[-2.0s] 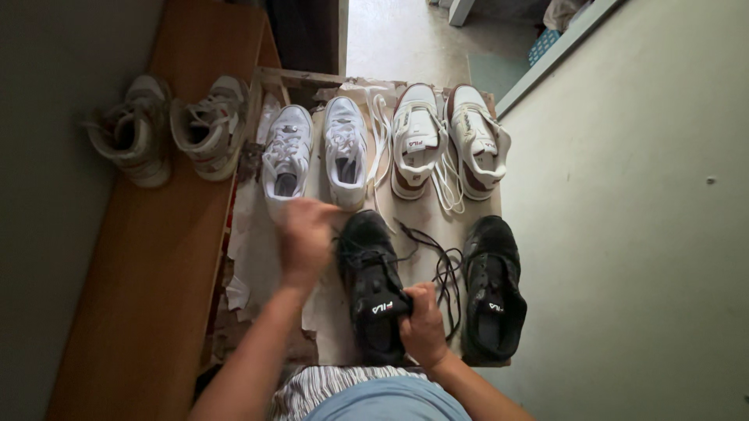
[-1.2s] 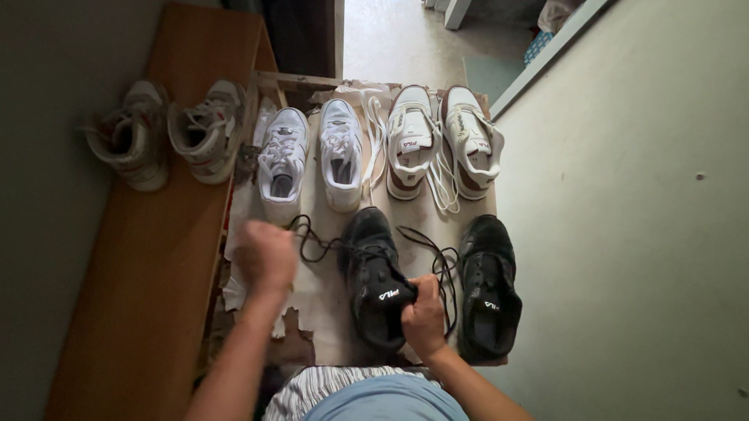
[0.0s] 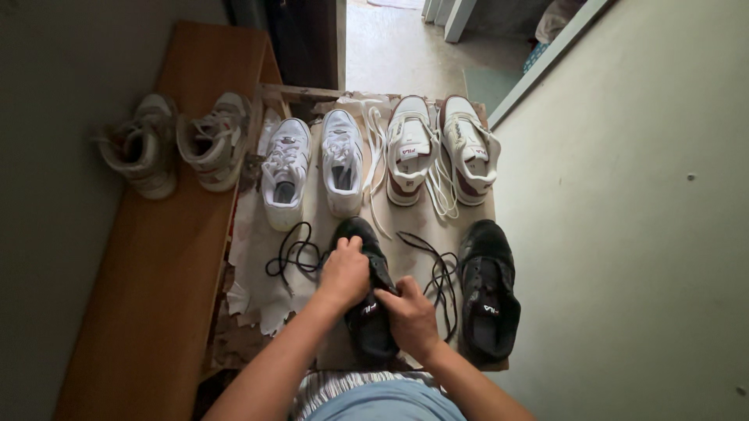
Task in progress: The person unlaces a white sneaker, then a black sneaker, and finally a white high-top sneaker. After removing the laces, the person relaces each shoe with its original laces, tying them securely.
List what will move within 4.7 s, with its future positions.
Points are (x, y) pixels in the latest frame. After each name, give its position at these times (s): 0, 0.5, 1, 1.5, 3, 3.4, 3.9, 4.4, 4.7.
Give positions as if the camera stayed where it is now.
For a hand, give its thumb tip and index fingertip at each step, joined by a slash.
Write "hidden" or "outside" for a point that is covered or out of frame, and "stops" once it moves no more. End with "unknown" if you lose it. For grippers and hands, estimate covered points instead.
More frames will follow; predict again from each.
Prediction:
black Fila sneaker: (367, 292) (362, 297) (359, 299) (361, 301) (359, 295) (364, 289) (376, 290) (389, 284) (387, 286)
black shoelace: (297, 257) (288, 256) (282, 255) (283, 255) (275, 274) (286, 270) (576, 211) (631, 108) (425, 221)
left hand: (360, 273)/(358, 266) (350, 274)/(328, 268) (332, 286)/(324, 269) (337, 286)/(329, 267) (338, 288)/(324, 270) (345, 311)/(334, 286) (362, 305)/(347, 282) (365, 300)/(360, 295) (365, 304)/(356, 296)
right hand: (390, 303)/(378, 291) (391, 319)/(370, 300) (360, 262)/(362, 259) (363, 273)/(356, 262) (414, 230)/(402, 207) (391, 235)/(397, 236) (730, 88)/(704, 101) (746, 86)/(703, 102) (425, 234)/(430, 243)

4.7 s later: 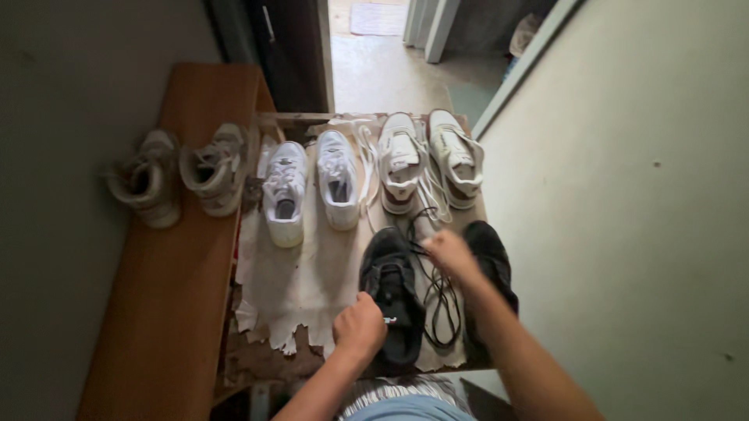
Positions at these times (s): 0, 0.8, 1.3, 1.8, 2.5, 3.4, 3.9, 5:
black Fila sneaker: (391, 295) (394, 298) (390, 302) (390, 292) (394, 298) (394, 298) (396, 285) (369, 284)
black shoelace: (421, 228) (414, 235) (423, 244) (494, 191) (358, 270) (321, 285) (347, 262) (338, 268)
white low-top sneaker: (337, 179) (337, 179) (337, 179) (337, 179) (337, 179) (337, 179) (337, 179) (319, 184)
white shoelace: (335, 167) (335, 167) (335, 167) (335, 167) (335, 167) (335, 167) (335, 167) (324, 178)
left hand: (371, 313)/(362, 305) (380, 305)/(374, 276) (361, 308)/(356, 292) (385, 299)/(365, 283) (387, 280)/(382, 279) (355, 328)/(334, 304) (369, 313)/(356, 277) (326, 231)/(332, 218)
right hand: (423, 240)/(429, 249) (415, 257)/(420, 264) (429, 255)/(430, 264) (488, 172)/(487, 178) (364, 233)/(358, 234) (335, 286)/(333, 258) (376, 344)/(378, 308) (319, 335)/(323, 306)

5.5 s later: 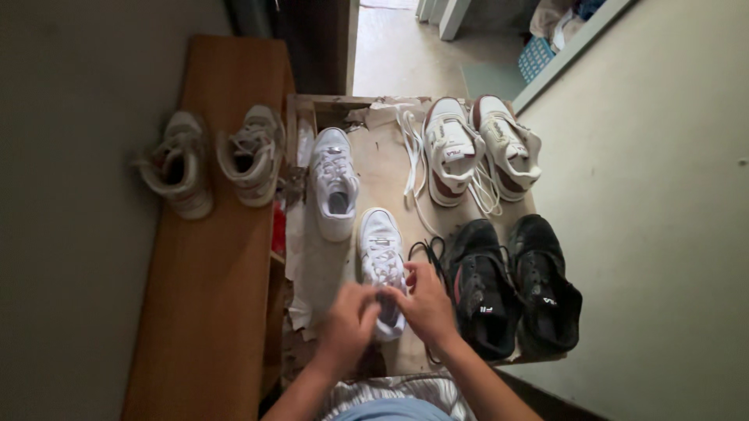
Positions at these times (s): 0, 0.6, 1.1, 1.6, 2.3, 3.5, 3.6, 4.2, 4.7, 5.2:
white shoelace: (383, 262) (373, 255) (386, 265) (385, 268) (385, 261) (401, 261) (393, 264) (384, 257) (412, 266) (383, 252)
left hand: (380, 305)/(377, 290) (346, 258)/(347, 256) (379, 297)/(366, 266) (370, 291)/(355, 263) (370, 284)/(364, 259) (373, 282)/(365, 261) (374, 282)/(364, 260) (366, 279)/(358, 263) (371, 278)/(364, 262) (372, 275)/(370, 261)
right hand: (394, 287)/(409, 268) (404, 247)/(395, 221) (405, 295)/(411, 261) (408, 292)/(414, 268) (402, 261)/(404, 261) (441, 256)/(444, 250) (414, 272)/(416, 260) (391, 282)/(391, 281) (457, 270)/(458, 263) (381, 278)/(386, 267)

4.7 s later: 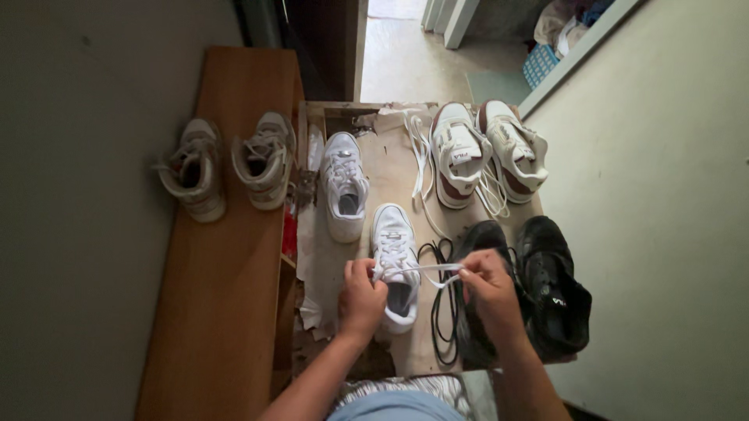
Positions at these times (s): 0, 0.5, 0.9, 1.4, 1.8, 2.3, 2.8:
white shoelace: (419, 267) (390, 253) (390, 256) (391, 255) (391, 250) (393, 257) (447, 280)
left hand: (378, 279)/(371, 263) (379, 275)/(377, 261) (371, 265)/(369, 261) (376, 260)/(371, 259) (375, 265)/(372, 264) (383, 280)/(381, 260) (361, 278)/(370, 250)
right hand: (464, 269)/(465, 262) (388, 278)/(393, 268) (392, 275)/(395, 269) (387, 276)/(390, 272) (384, 277)/(390, 275) (398, 279)/(400, 278) (456, 247)/(456, 248)

